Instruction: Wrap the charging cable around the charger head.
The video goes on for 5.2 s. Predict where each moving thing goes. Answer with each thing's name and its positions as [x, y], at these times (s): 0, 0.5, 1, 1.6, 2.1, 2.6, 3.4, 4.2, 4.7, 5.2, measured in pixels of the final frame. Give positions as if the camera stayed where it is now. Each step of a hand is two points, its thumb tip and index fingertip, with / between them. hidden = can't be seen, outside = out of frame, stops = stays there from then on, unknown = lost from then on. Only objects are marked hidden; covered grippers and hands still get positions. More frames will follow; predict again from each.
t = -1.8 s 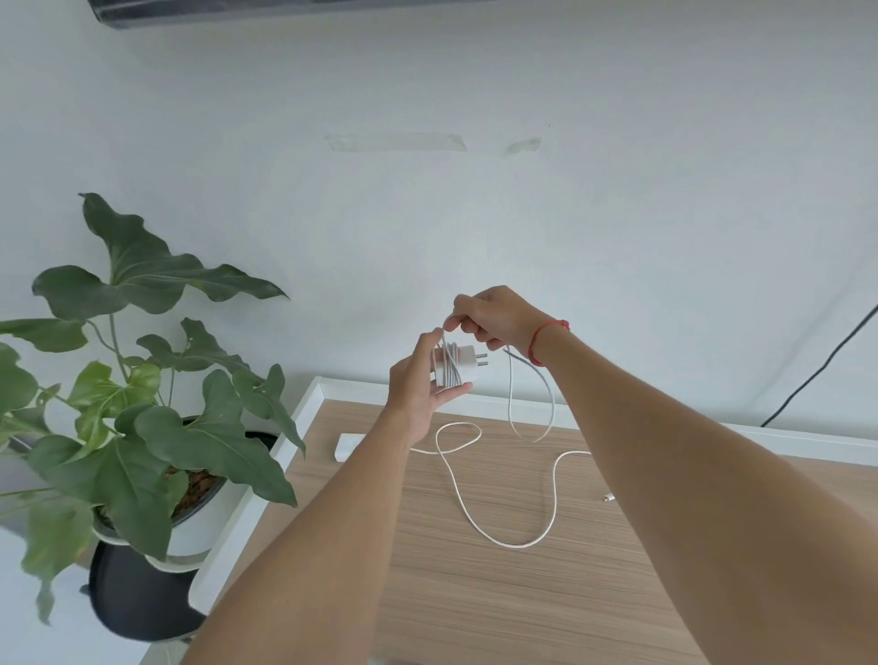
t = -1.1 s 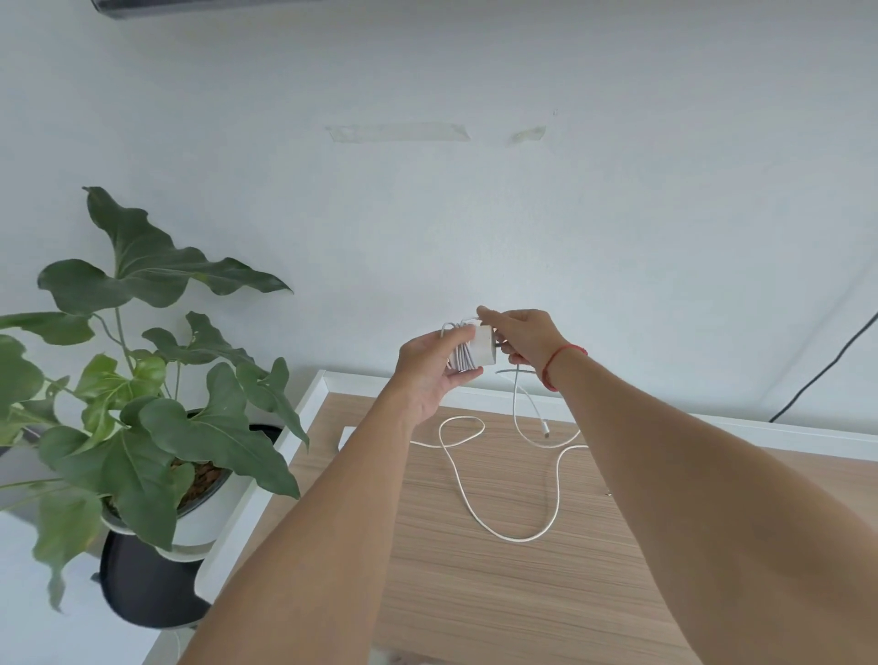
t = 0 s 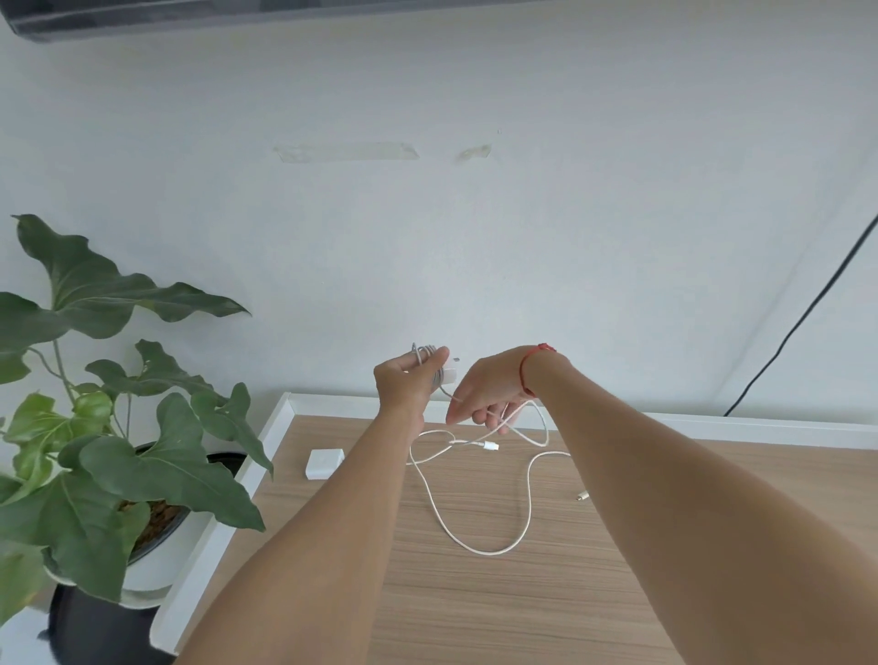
white charger with cable wound around it: [438, 367] [451, 373] [443, 378] [407, 372] [433, 377] [428, 351] [433, 381] [443, 391] [448, 373] [432, 394]
left hand: [449, 353]/[444, 356] [458, 356]/[459, 363] [455, 366]/[454, 368] [410, 364]/[405, 368] [437, 365]/[434, 368] [428, 336]/[425, 336] [434, 365]/[430, 373] [436, 360]/[438, 382] [455, 364]/[455, 363] [439, 380]/[430, 382]
right hand: [447, 418]/[459, 420] [453, 342]/[459, 363] [436, 333]/[444, 357] [544, 397]/[547, 405] [459, 343]/[454, 367] [446, 354]/[437, 368] [439, 411]/[432, 435] [452, 354]/[451, 373] [458, 344]/[464, 355] [444, 436]/[446, 439]

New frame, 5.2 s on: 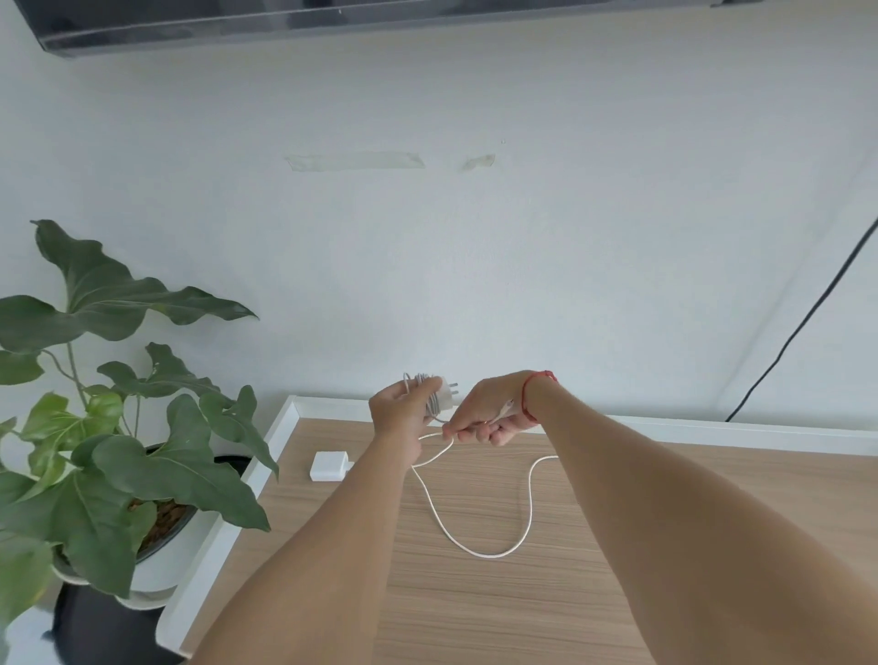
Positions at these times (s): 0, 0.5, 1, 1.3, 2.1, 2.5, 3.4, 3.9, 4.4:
white charger with cable wound around it: [436, 396] [442, 394] [448, 395] [438, 400] [445, 395] [487, 434] [652, 482] [676, 492] [681, 508]
left hand: [443, 383]/[434, 385] [445, 372]/[442, 382] [454, 383]/[450, 383] [442, 386]/[440, 386] [452, 383]/[442, 390] [491, 408]/[489, 421] [645, 473]/[654, 478] [673, 478]/[673, 488] [651, 488]/[667, 516]
right hand: [448, 438]/[450, 441] [440, 370]/[447, 379] [448, 362]/[462, 367] [464, 360]/[464, 362] [461, 412]/[455, 410] [497, 448]/[494, 452] [673, 496]/[667, 512] [702, 497]/[701, 515] [699, 492]/[725, 505]

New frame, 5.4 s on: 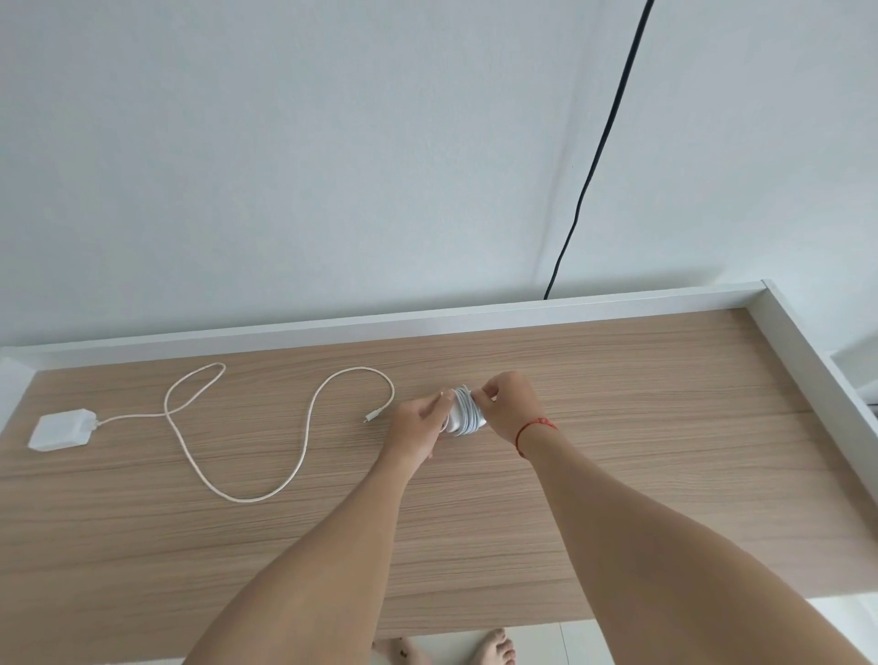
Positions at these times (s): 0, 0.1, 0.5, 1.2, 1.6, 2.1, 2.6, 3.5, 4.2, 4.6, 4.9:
left hand: [451, 392]/[455, 408] [452, 390]/[448, 383] [470, 414]/[460, 380] [457, 407]/[469, 386] [467, 414]/[483, 400] [465, 420]/[479, 394] [467, 420]/[464, 388] [453, 413]/[459, 399] [449, 425]/[453, 397] [446, 415]/[453, 398] [453, 410]/[457, 387]
right hand: [480, 393]/[489, 411] [478, 394]/[488, 412] [484, 394]/[491, 412] [491, 387]/[483, 409] [482, 390]/[477, 403] [492, 394]/[486, 405] [486, 404]/[479, 417] [471, 399]/[465, 403] stops

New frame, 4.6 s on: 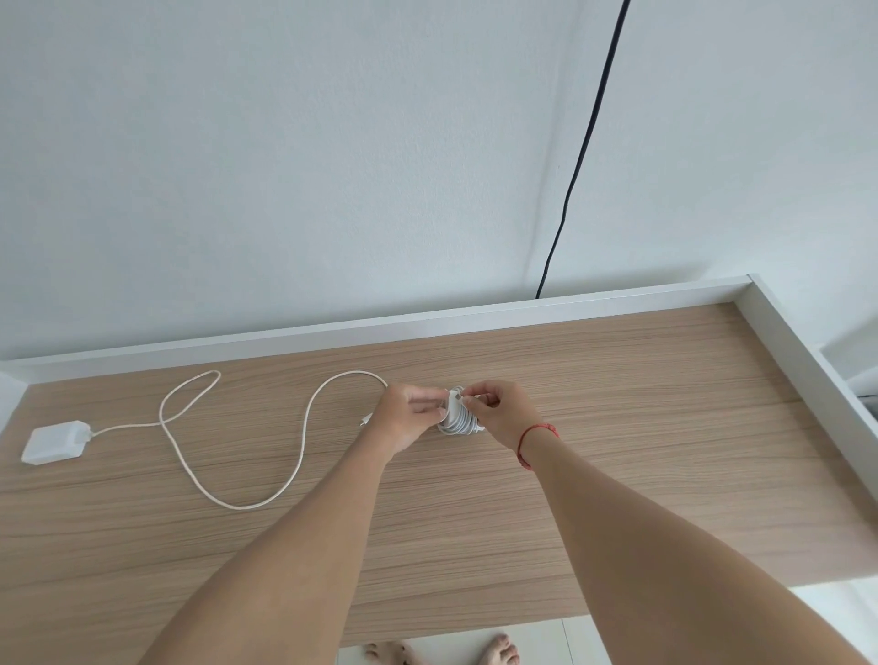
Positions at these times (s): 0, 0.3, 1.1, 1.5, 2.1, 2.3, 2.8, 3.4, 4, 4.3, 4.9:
left hand: [443, 414]/[449, 397] [449, 409]/[452, 387] [458, 405]/[458, 393] [458, 410]/[460, 401] [456, 411]/[447, 401] [458, 411]/[449, 401] [461, 412]/[454, 404] [456, 413]/[452, 405] [454, 421]/[448, 408] [457, 419]/[451, 406] [444, 409]/[455, 405]
right hand: [465, 398]/[460, 401] [465, 399]/[460, 401] [464, 396]/[469, 393] [458, 399]/[475, 401] [479, 406]/[477, 402] [479, 406]/[485, 393] [486, 418]/[481, 411] [477, 417]/[467, 413] [458, 409]/[466, 406] [461, 406]/[476, 407] [466, 404]/[467, 412]

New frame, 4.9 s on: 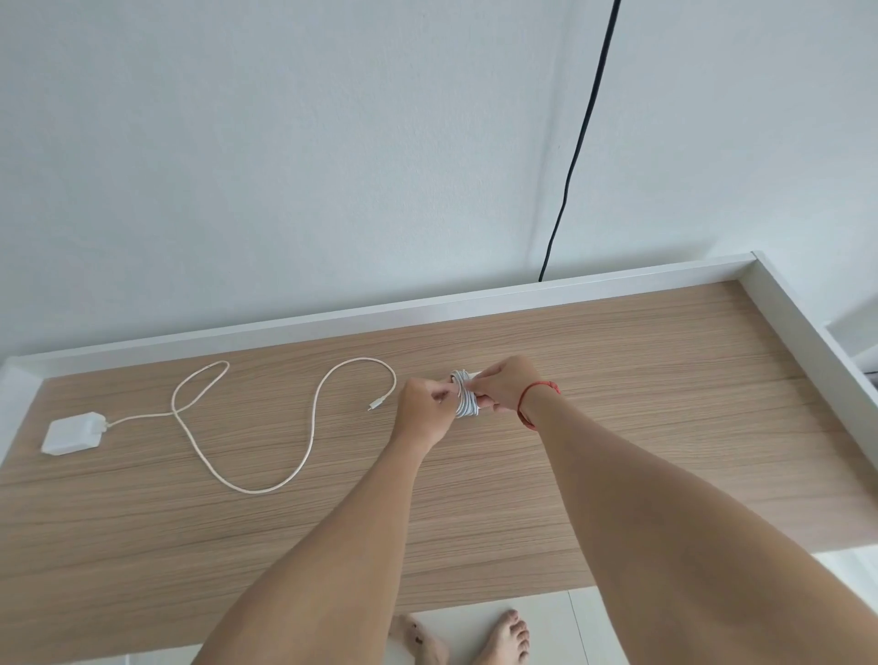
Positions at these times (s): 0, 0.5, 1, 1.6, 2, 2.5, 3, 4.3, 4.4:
white charger with cable wound around it: [465, 394] [466, 393] [467, 394] [468, 395] [469, 394] [468, 394] [471, 395] [483, 378] [487, 376]
left hand: [450, 393]/[460, 389] [459, 396]/[457, 387] [465, 401]/[467, 389] [460, 402]/[459, 386] [457, 400]/[457, 382] [460, 401]/[460, 379] [458, 399]/[463, 385] [460, 352]/[475, 358] [459, 352]/[472, 357]
right hand: [471, 387]/[473, 395] [470, 384]/[478, 394] [470, 382]/[481, 403] [466, 387]/[475, 395] [465, 385]/[477, 396] [466, 391]/[490, 398] [449, 382]/[493, 389] [492, 368]/[483, 363] [499, 372]/[481, 366]

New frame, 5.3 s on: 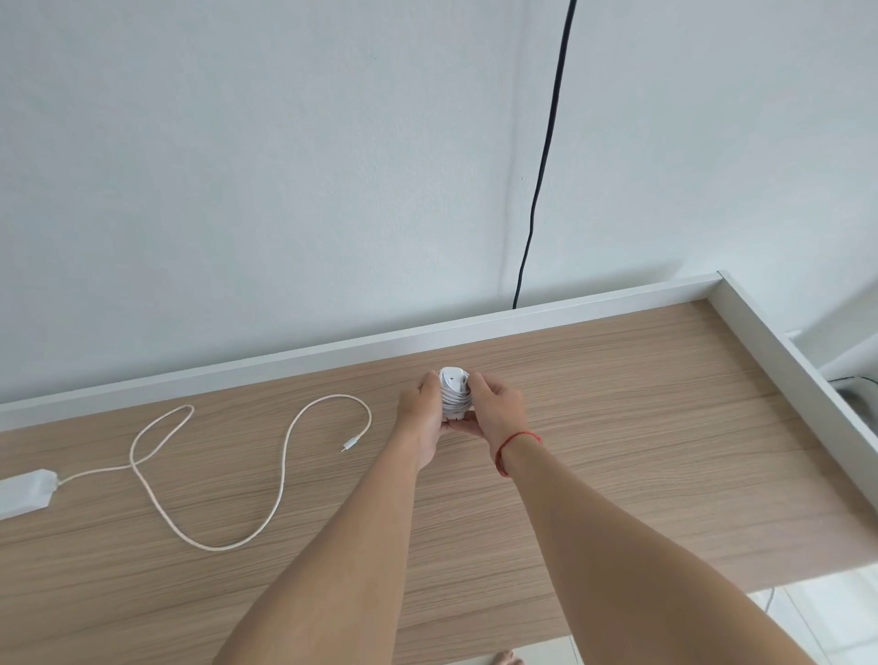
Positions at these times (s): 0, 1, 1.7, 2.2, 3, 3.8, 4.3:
white charger with cable wound around it: [456, 391] [453, 410] [444, 402] [447, 402] [453, 398] [464, 399] [456, 399]
left hand: [435, 382]/[459, 385] [441, 410]/[457, 390] [429, 399]/[424, 406] [431, 394]/[430, 395] [431, 394]/[441, 385] [455, 405]/[460, 381] [452, 393]/[461, 388]
right hand: [466, 385]/[448, 385] [466, 395]/[453, 395] [457, 388]/[454, 393] [460, 392]/[448, 397] [467, 388]/[467, 392] [477, 401]/[460, 394] [470, 395]/[454, 398]

